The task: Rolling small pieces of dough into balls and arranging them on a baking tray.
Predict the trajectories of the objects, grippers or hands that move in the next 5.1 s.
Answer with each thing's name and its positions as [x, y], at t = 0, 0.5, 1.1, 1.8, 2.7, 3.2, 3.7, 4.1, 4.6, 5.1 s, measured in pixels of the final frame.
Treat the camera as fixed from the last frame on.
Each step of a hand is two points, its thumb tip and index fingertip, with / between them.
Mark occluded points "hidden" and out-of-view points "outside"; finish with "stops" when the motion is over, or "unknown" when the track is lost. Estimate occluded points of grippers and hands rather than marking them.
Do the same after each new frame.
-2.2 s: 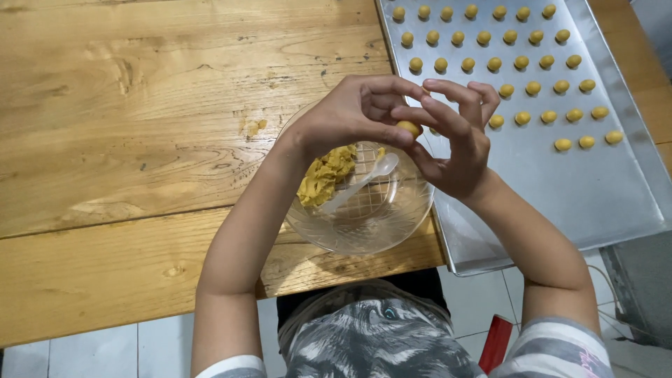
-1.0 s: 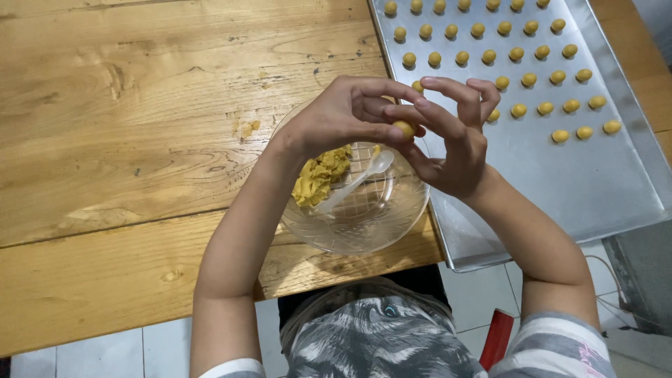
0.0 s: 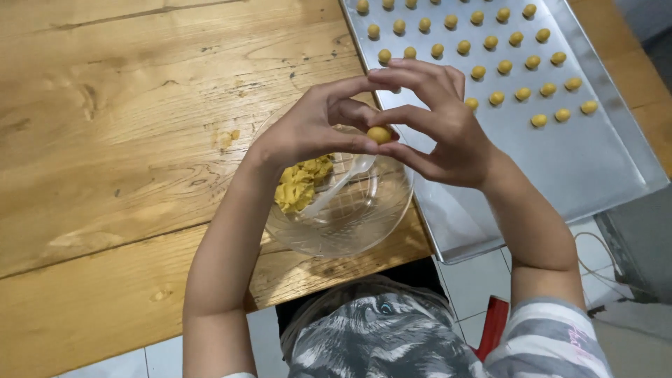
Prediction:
small yellow dough ball: [379, 134] [522, 109] [514, 123] stops
translucent plastic spoon: [340, 186] [340, 186] [340, 186] [345, 172] [303, 98] [306, 95] [310, 103] [314, 104] stops
left hand: [380, 152]/[397, 83] [382, 132]/[394, 76] [374, 117]/[392, 82] [328, 204]/[325, 203] [302, 126]/[303, 114] [300, 129]/[301, 118] [307, 137]/[307, 123] [311, 138]/[311, 125] stops
right hand: [376, 145]/[372, 123] [522, 113]/[518, 103] [522, 132]/[519, 111] [492, 140]/[511, 95] [335, 162]/[328, 146] [337, 168]/[336, 150] [331, 159]/[329, 137] [336, 164]/[333, 133] [351, 138]/[346, 133] [356, 150]/[358, 155]

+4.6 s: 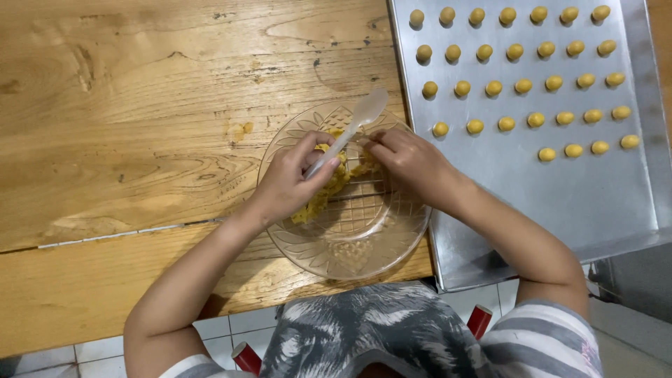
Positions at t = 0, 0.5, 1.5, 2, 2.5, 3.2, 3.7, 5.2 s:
translucent plastic spoon: [346, 133] [347, 134] [349, 134] [347, 128] [345, 131] [347, 132] [331, 117] [334, 121]
left hand: [337, 165]/[340, 150] [337, 167]/[340, 151] [337, 168]/[342, 154] [336, 161]/[340, 150] [335, 160]/[339, 149] [337, 163]/[342, 151] [321, 151]/[327, 138] [325, 152]/[328, 140]
right hand: [375, 156]/[370, 149] [376, 163]/[377, 168] [378, 154]/[379, 156] [375, 156]/[369, 152] [367, 164]/[364, 158] [360, 170]/[356, 161] [336, 157]/[340, 153] [374, 159]/[368, 158]

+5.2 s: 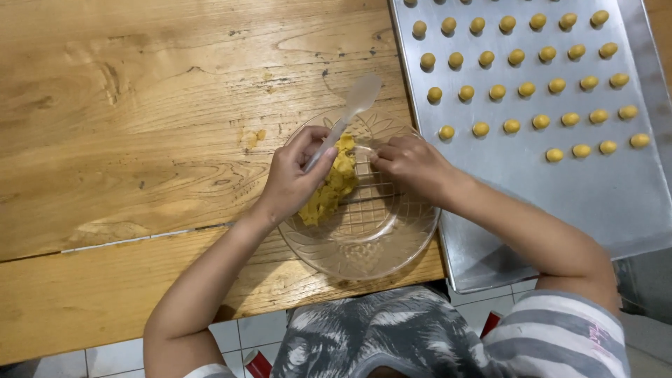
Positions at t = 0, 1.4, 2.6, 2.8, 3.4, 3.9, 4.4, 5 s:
translucent plastic spoon: [342, 123] [350, 131] [354, 134] [355, 132] [356, 137] [357, 139] [366, 155] [370, 176]
small yellow dough ball: hidden [395, 152] [405, 169] [404, 170] [408, 176] [409, 165] [420, 158] [403, 160]
left hand: [334, 153]/[337, 142] [339, 158]/[343, 146] [343, 162]/[346, 151] [343, 164]/[348, 154] [347, 164]/[351, 154] [347, 165]/[352, 157] [348, 182]/[354, 171] [354, 195]/[362, 183]
right hand: [381, 162]/[375, 161] [403, 148]/[378, 136] [399, 176]/[394, 160] [392, 188]/[384, 161] [401, 177]/[395, 167] [397, 170]/[393, 148] [409, 163]/[409, 138] [407, 158]/[402, 156]

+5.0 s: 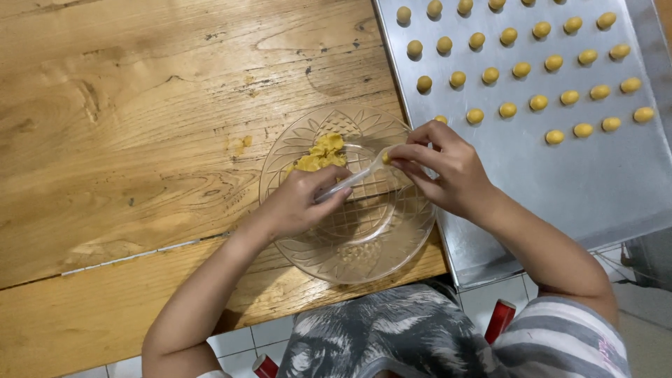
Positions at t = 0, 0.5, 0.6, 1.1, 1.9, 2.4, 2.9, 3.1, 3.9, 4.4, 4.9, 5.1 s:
right hand: [396, 156]/[389, 154] [387, 168]/[378, 150] [390, 169]/[379, 159] [389, 165]/[377, 151] [393, 156]/[378, 158] [397, 147]/[393, 142] [411, 138]/[399, 135] [399, 154]/[395, 151] [400, 157]/[396, 132] [385, 162]/[390, 142] [387, 164]/[390, 140] [393, 159]/[391, 137]

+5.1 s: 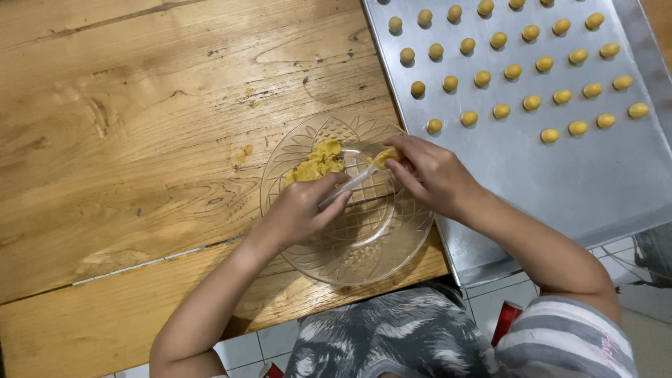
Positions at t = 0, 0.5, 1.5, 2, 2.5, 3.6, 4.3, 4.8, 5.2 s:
translucent plastic spoon: [358, 180] [357, 179] [362, 219] stops
small yellow dough ball: [387, 156] [385, 158] [403, 170] hidden hidden hidden hidden hidden hidden
left hand: [344, 201]/[349, 186] [346, 201]/[349, 187] [379, 227]/[355, 147] [351, 99]/[364, 46] [234, 130]/[336, 51] [232, 106]/[316, 39] [313, 111]/[370, 85] [352, 124]/[345, 103] [381, 135]/[368, 103]
right hand: [387, 161]/[384, 140] [391, 155]/[385, 140] [400, 176]/[403, 156] [358, 144]/[359, 101] [288, 289]/[228, 195] [321, 277]/[236, 208] [320, 257]/[245, 189] [313, 266]/[238, 191] [318, 224]/[252, 137]

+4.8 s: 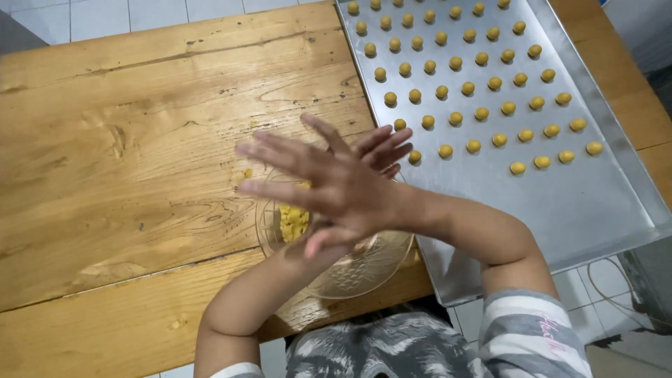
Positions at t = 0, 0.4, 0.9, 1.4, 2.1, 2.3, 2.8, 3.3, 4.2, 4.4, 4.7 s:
small yellow dough ball: hidden hidden hidden hidden [364, 157] [358, 155] [350, 155] [357, 163] [537, 99] [561, 113] [516, 156]
left hand: [344, 156]/[338, 136] [368, 163]/[357, 136] [322, 176]/[366, 106] [311, 116]/[362, 93] [368, 161]/[388, 139] [363, 162]/[380, 150] [357, 158]/[370, 136] [356, 162]/[367, 136] [368, 178]/[377, 116] [377, 182]/[385, 125] [381, 186]/[393, 135]
right hand: [302, 261]/[243, 195] [309, 224]/[258, 151] [316, 254]/[262, 182] [309, 216]/[280, 142] [353, 154]/[363, 140] [343, 160]/[353, 134] [341, 160]/[347, 141] [344, 164]/[348, 149] [518, 110]/[537, 86] [539, 119]/[551, 102] [511, 165]/[511, 147]

